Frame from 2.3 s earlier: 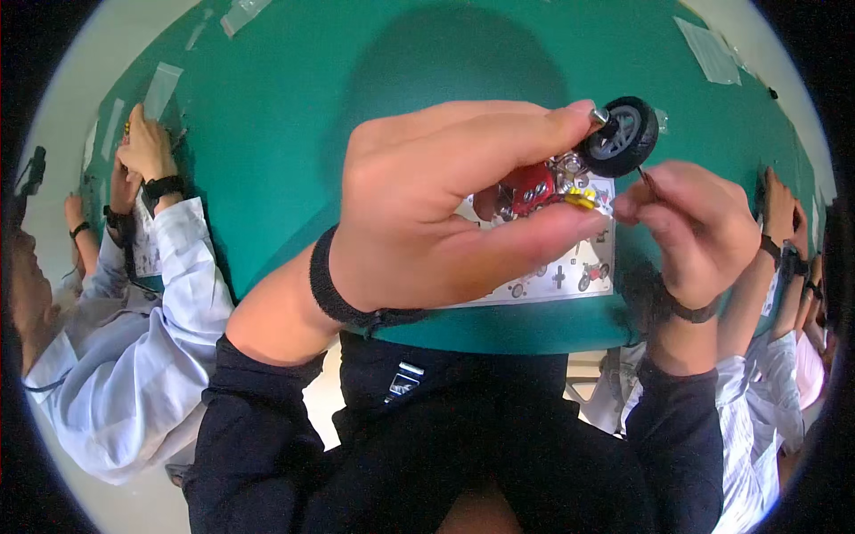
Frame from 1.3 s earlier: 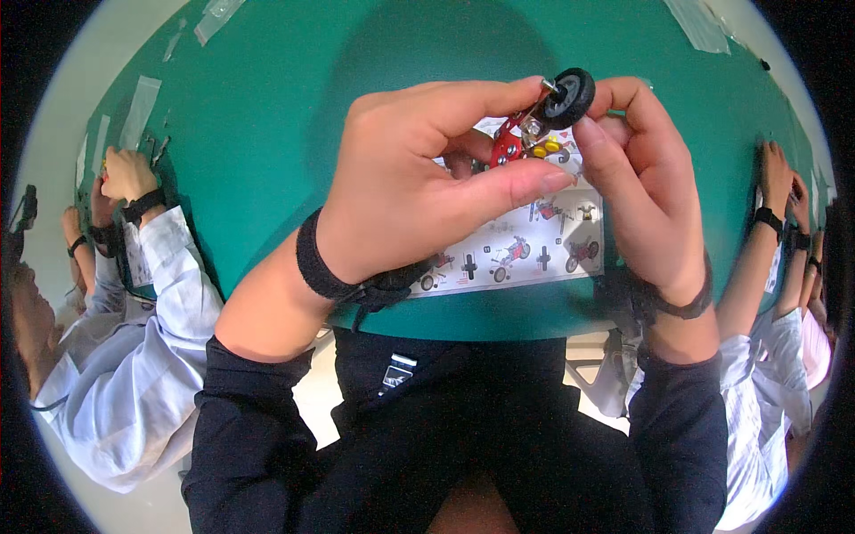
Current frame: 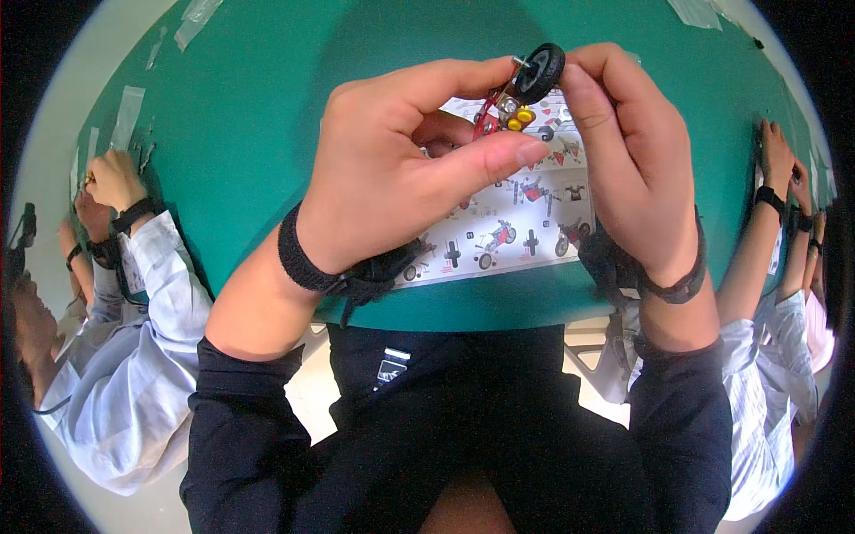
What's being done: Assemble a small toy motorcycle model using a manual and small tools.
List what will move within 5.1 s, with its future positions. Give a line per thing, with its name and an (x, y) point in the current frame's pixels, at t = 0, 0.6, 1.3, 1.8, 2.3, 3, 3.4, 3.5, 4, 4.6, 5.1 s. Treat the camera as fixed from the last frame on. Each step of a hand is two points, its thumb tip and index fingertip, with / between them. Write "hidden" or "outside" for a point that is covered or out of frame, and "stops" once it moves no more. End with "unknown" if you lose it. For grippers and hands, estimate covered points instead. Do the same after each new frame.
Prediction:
right hand: (563, 87)/(557, 86) (567, 89)/(560, 84) (574, 87)/(563, 87) (571, 88)/(560, 62) (609, 89)/(599, 101) (602, 121)/(590, 123) (708, 143)/(701, 140) (706, 145)/(698, 142) (673, 151)/(663, 143) (705, 140)/(696, 130) (716, 131)/(707, 118)

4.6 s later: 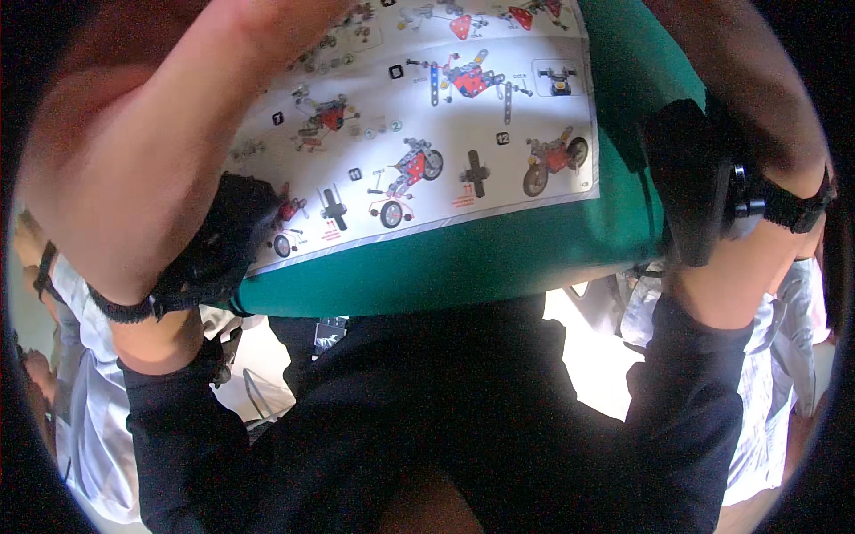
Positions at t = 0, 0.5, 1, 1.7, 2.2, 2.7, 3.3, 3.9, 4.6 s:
left hand: (466, 154)/outside (359, 94)/outside (299, 19)/outside outside unknown

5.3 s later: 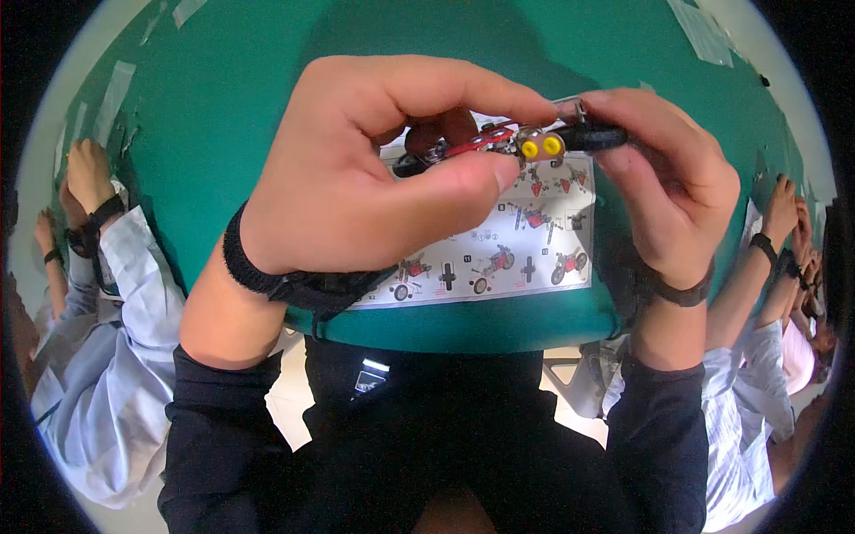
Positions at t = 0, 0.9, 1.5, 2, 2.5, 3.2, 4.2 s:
toy motorcycle model: (514, 142) (561, 172) (540, 159) hidden hidden (423, 116) (469, 143)
small metal nut: hidden hidden hidden (514, 140) (444, 185) hidden (567, 116)
left hand: (488, 178)/(517, 112) (509, 181)/(551, 130) (508, 173)/(546, 120) (379, 51)/(369, 21) (393, 74)/(387, 37) (409, 133)/(445, 77) (466, 174)/(490, 122)
right hand: (607, 152)/(590, 101) (609, 175)/(605, 135) (607, 172)/(607, 112) (574, 143)/(564, 122) (469, 191)/(451, 170) (484, 181)/(483, 169) (585, 130)/(579, 106)

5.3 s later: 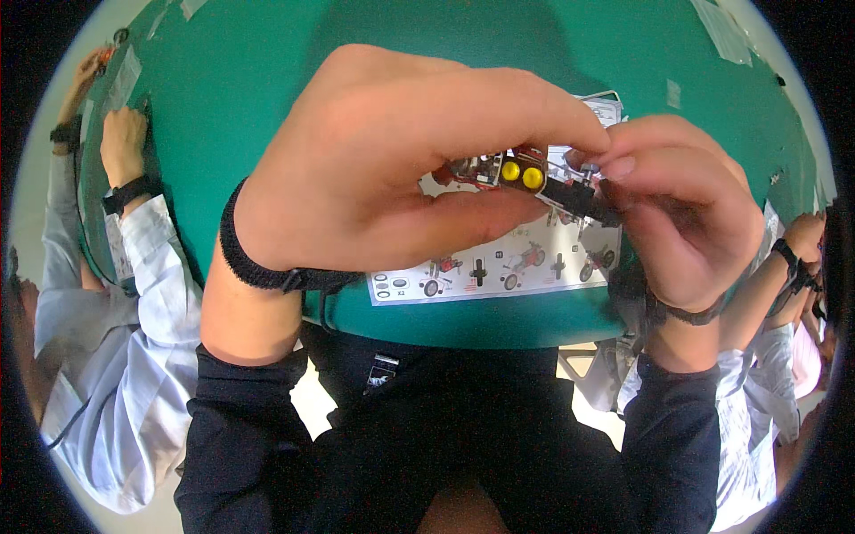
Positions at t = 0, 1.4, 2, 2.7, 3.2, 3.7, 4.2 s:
toy motorcycle model: (532, 176) (564, 187) (569, 188) (584, 170) (575, 179) (583, 189) (505, 92)
small metal nut: (594, 170) (594, 166) (595, 161) (613, 156) (588, 130) (562, 105) (534, 81)
left hand: (511, 193)/(579, 134) (494, 175)/(573, 129) (493, 171)/(580, 119) (529, 171)/(594, 100) (505, 156)/(578, 100) (522, 120)/(572, 82) (490, 106)/(538, 63)
right hand: (629, 192)/(617, 175) (616, 181)/(650, 153) (609, 182)/(636, 147) (643, 179)/(661, 172) (616, 163)/(654, 145) (622, 177)/(656, 151) (598, 137)/(594, 125)

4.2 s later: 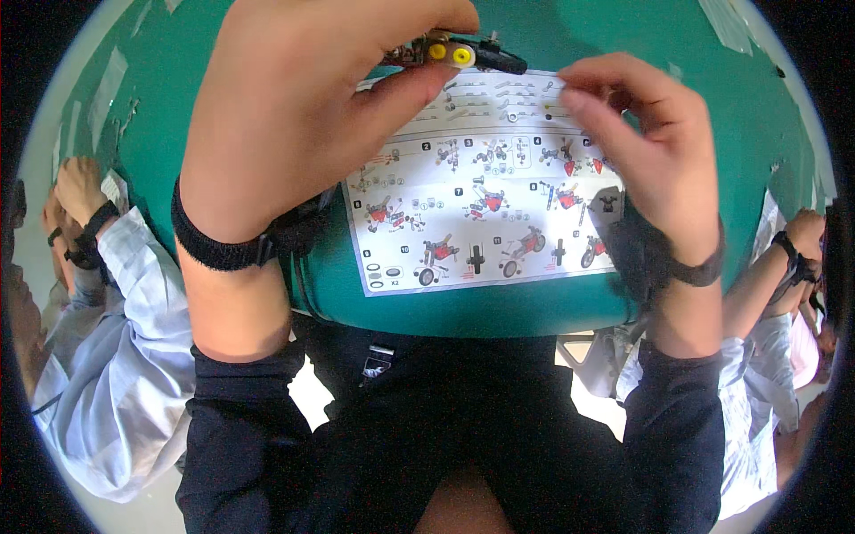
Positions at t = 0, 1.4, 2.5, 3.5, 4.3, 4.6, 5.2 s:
toy motorcycle model: (452, 55) (497, 160) (517, 160) (534, 141) (505, 113) (527, 120) (556, 160)
small flat wrench: hidden hidden hidden (591, 90) (659, 139) (664, 148) (644, 148)
small metal nut: (492, 44) (549, 141) hidden hidden hidden hidden (591, 127)
left hand: (439, 72)/(483, 19) (454, 177)/(512, 111) (455, 154)/(533, 101) (459, 138)/(547, 93) (464, 151)/(545, 107) (475, 147)/(571, 105) (416, 133)/(518, 71)
right hand: (575, 104)/(571, 91) (582, 148)/(597, 128) (678, 136)/(633, 63) (613, 121)/(613, 112) (713, 142)/(691, 106) (720, 150)/(694, 114) (712, 151)/(682, 110)

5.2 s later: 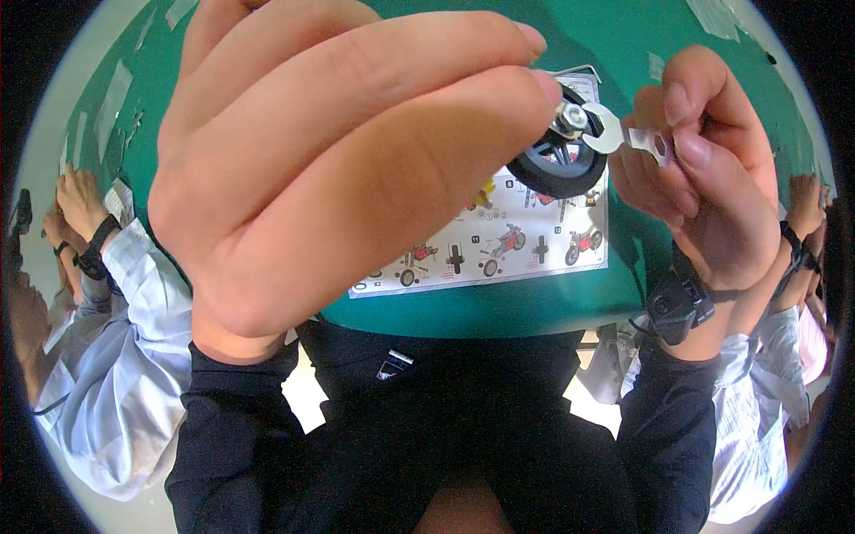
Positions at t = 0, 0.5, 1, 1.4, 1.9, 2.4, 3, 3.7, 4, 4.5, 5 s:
toy motorcycle model: (537, 154) (575, 175) (555, 140) (509, 74) (444, 46) (469, 56) (444, 66) (473, 69) (465, 74) (489, 67) (509, 71)
metal hex key: (580, 69) (580, 69) (580, 69) (580, 69) (564, 67) (585, 111) (557, 91) (554, 81) (552, 83) (534, 94) hidden
small flat wrench: (624, 135) (636, 142) (616, 123) (601, 173) (601, 173) (601, 173) hidden hidden hidden hidden hidden
small metal nut: (570, 119) (576, 116) (582, 112) (546, 42) (524, 28) (502, 15) (487, 9) (497, 13) (493, 16) (491, 29) (511, 40)
left hand: (402, 134)/(494, 68) (405, 118)/(528, 72) (459, 103)/(553, 61) (455, 70)/(536, 11) (451, 82)/(451, 7) (449, 66)/outside (464, 71)/outside (484, 71)/(478, 5) (479, 76)/(470, 8) (451, 85)/(463, 23) (459, 98)/(488, 33)
right hand: (696, 135)/(664, 97) (695, 138)/(670, 105) (632, 122)/(614, 110) (626, 118)/(629, 90) (588, 65)/(596, 61) (621, 97)/(610, 69) (571, 116)/(572, 95) (552, 118)/(560, 99) (548, 105)/(565, 96) (535, 85)/(516, 97) (537, 95)/(501, 90)

